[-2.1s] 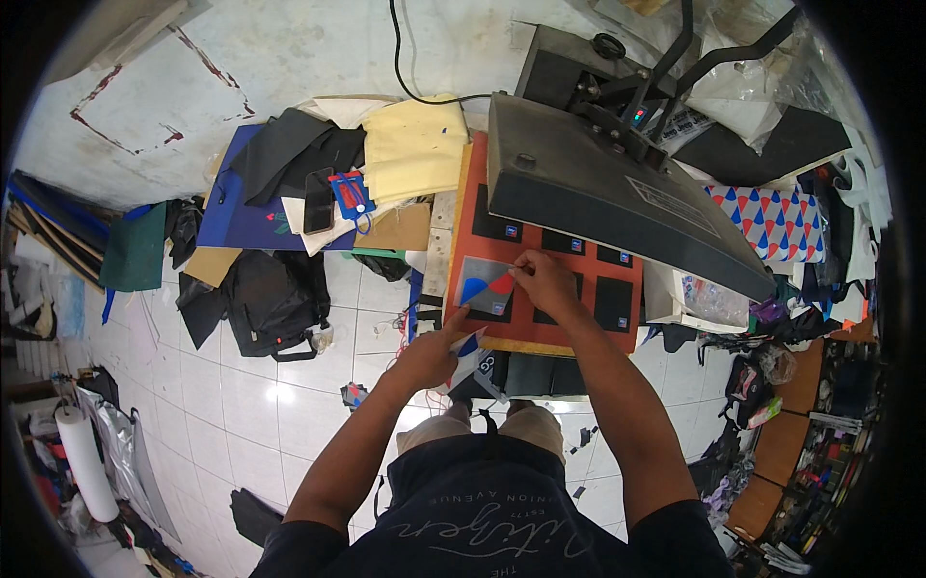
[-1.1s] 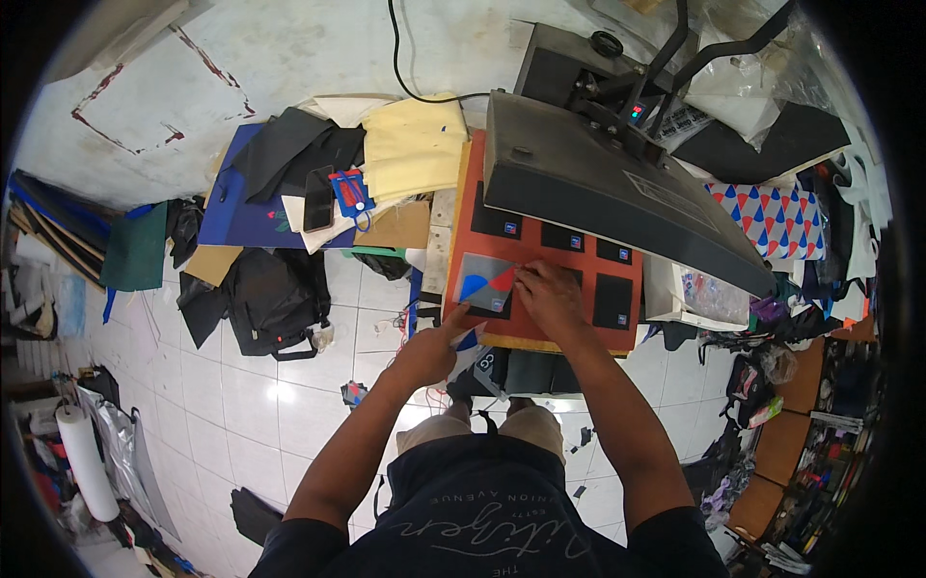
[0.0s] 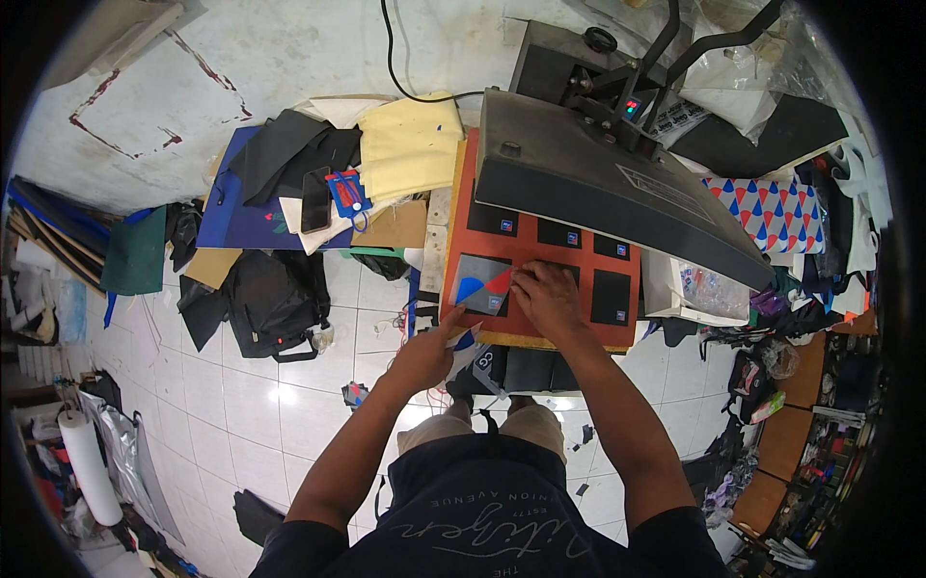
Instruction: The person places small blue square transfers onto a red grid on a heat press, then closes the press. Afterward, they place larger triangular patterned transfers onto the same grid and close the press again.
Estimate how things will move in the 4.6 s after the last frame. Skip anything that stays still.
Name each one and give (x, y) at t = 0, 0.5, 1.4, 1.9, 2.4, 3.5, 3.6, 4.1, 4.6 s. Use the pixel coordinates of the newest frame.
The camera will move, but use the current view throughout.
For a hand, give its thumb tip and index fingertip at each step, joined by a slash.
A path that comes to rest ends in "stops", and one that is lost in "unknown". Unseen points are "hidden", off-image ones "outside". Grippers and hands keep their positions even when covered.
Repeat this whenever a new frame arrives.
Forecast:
grey transfer sheet with red and blue shapes: hidden hidden (485, 371) (530, 355) (559, 365) (552, 291) stops
grey transfer sheet with red and blue shapes: (464, 341) (463, 342) (460, 366) (493, 355) (517, 348) (532, 360) (531, 357) stops
left hand: (444, 354)/(459, 307) (446, 355)/(457, 305) (476, 378)/(473, 360) (508, 367)/(503, 348) (524, 359)/(519, 343) (516, 364)/(523, 312) (515, 361)/(523, 308) stops
right hand: (516, 289)/(517, 276) (517, 289)/(518, 275) (503, 377)/(514, 363) (550, 352)/(553, 348) (577, 360)/(574, 351) (564, 278)/(564, 268) (564, 275)/(564, 266) (570, 272)/(571, 260) (582, 299)/(578, 285)

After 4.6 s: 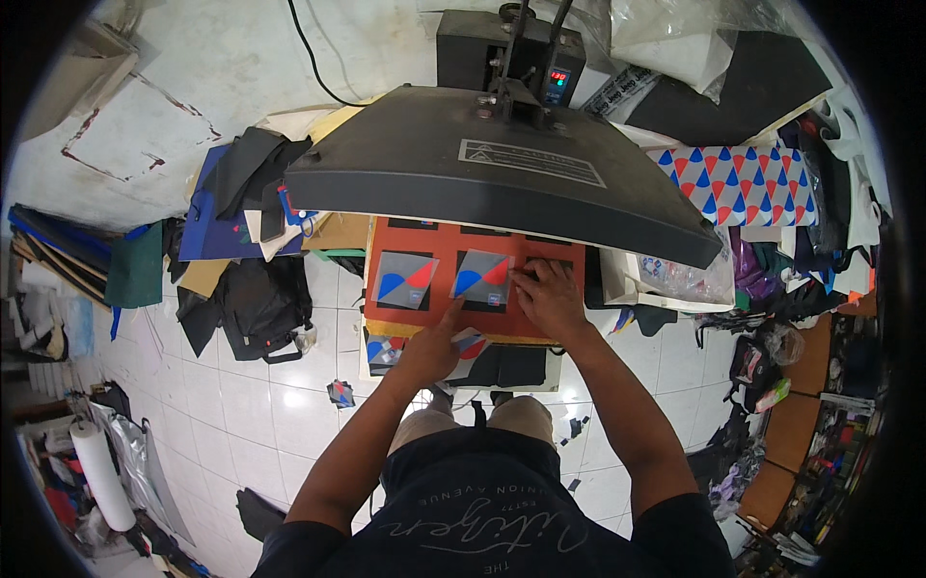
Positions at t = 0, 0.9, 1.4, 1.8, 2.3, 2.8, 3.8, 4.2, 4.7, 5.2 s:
grey transfer sheet with red and blue shapes: hidden hidden hidden hidden hidden hidden hidden (503, 362) (570, 305) (545, 287)
grey transfer sheet with red and blue shapes: (467, 345) (464, 347) (465, 348) (466, 348) (467, 347) (467, 347) (464, 369) (471, 350) (502, 355) (527, 358)
right hand: (521, 290)/(516, 275) (519, 294)/(515, 280) (520, 293)/(516, 278) (522, 293)/(517, 278) (522, 293)/(517, 279) (519, 293)/(516, 279) (518, 310)/(521, 291) (516, 360)/(519, 352) (589, 312)/(591, 309) (562, 295)/(567, 299)

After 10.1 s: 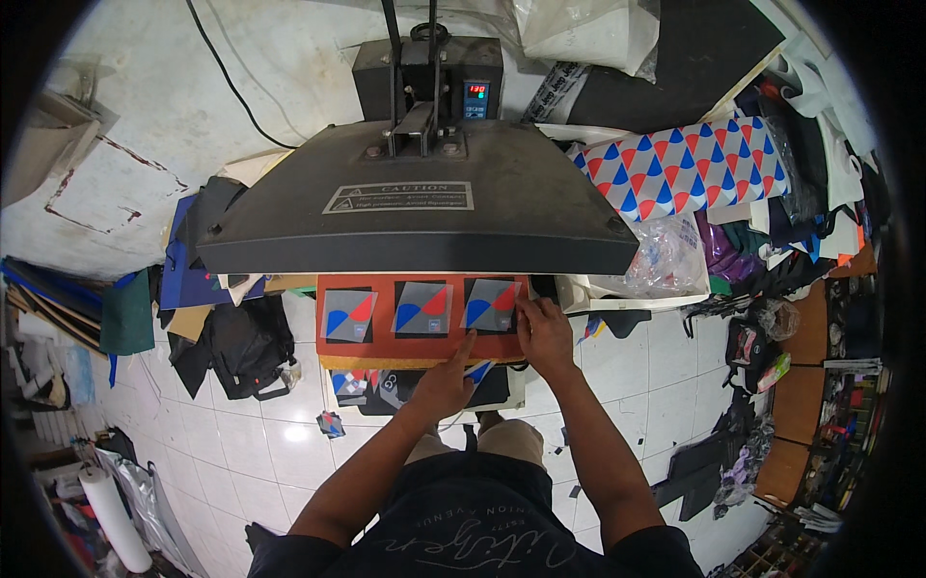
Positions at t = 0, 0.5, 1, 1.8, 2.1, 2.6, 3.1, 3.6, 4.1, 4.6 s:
grey transfer sheet with red and blue shapes: (477, 374) (477, 372) (477, 378) (443, 387) (416, 361) (356, 348) (369, 251) (352, 247) (359, 244) hidden
left hand: (467, 381)/(467, 330) (468, 380)/(468, 328) (467, 387)/(468, 336) (440, 389)/(448, 379) (400, 375)/(406, 360) (359, 364)/(359, 354) (319, 308)/(315, 303) (338, 250)/(334, 250) (353, 252)/(346, 253) (346, 257)/(337, 256)
right hand: (523, 319)/(520, 301) (523, 319)/(518, 305) (526, 317)/(525, 304) (472, 405)/(477, 389) (447, 368)/(448, 364) (386, 372)/(395, 363) (404, 233)/(414, 233) (420, 212)/(430, 201) (421, 218)/(431, 204) (419, 230)/(430, 212)

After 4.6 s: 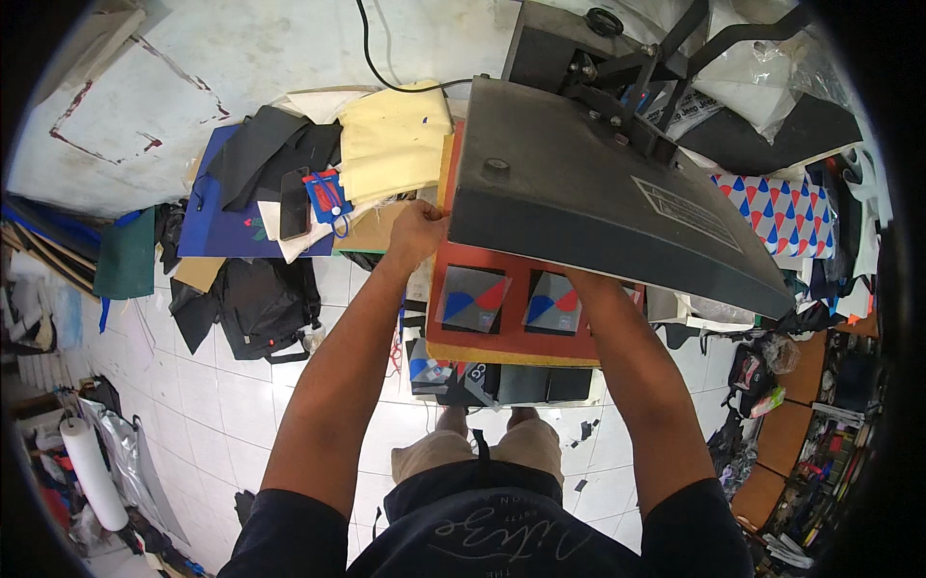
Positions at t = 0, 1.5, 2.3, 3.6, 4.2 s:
left hand: (452, 227)/(435, 223) (454, 226)/(442, 222) (448, 221)/(439, 222) (444, 220)/(437, 219) (356, 317)/(356, 323)
right hand: (544, 215)/(556, 199) (541, 218)/(557, 197) (537, 219)/(555, 194) (531, 224)/(544, 198) (576, 333)/(574, 319)

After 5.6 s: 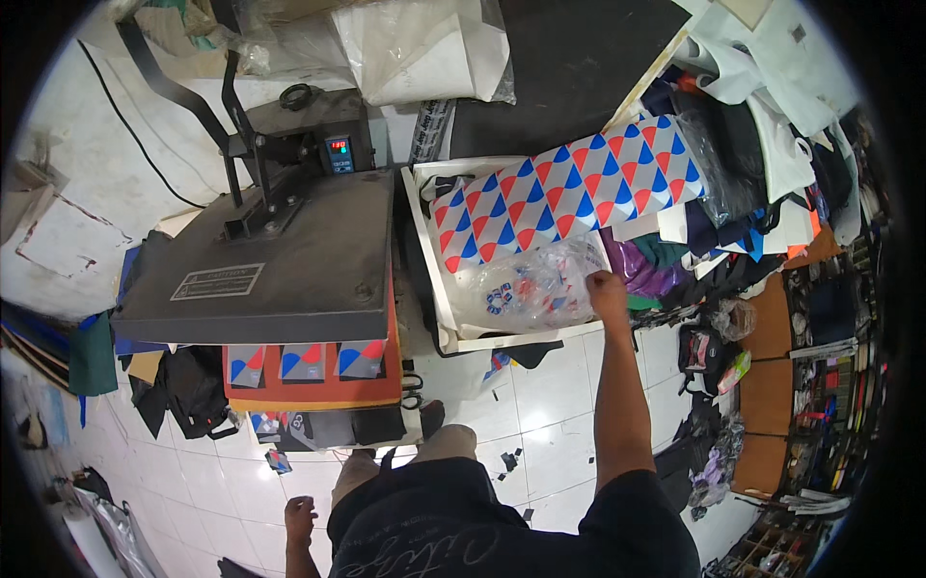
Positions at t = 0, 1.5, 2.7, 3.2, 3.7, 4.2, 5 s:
grey transfer sheet with red and blue shapes: hidden (582, 277) (371, 432) (372, 428) (297, 439) (280, 454) (263, 474)
grey transfer sheet with red and blue shapes: hidden hidden (573, 275) (524, 335) (317, 411) (270, 439) (331, 289)
left hand: (310, 499)/(309, 499) (355, 471)/(351, 464) (359, 433)/(365, 428) (362, 443)/(360, 419) (310, 431)/(308, 417) (268, 457)/(263, 450) (263, 474)/(263, 474)
right hand: (587, 279)/(589, 275) (581, 271)/(578, 265) (573, 271)/(582, 262) (530, 337)/(525, 333) (321, 417)/(325, 402) (278, 432)/(281, 423) (349, 258)/(357, 238)

